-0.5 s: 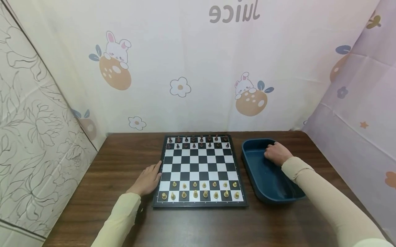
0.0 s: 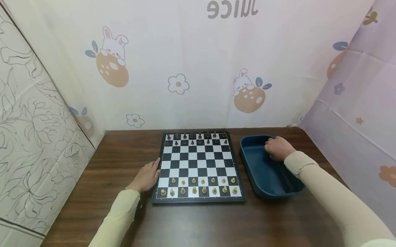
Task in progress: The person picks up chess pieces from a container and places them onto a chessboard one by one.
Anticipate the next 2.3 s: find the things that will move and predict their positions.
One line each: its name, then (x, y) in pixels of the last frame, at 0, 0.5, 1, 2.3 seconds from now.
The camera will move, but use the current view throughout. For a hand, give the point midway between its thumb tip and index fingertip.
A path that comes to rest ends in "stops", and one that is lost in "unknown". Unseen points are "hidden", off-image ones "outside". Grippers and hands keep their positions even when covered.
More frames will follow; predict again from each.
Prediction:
gold chess pawn: hidden (267, 142) (258, 143) hidden
right hand: (277, 154) (277, 156) (267, 156) unknown

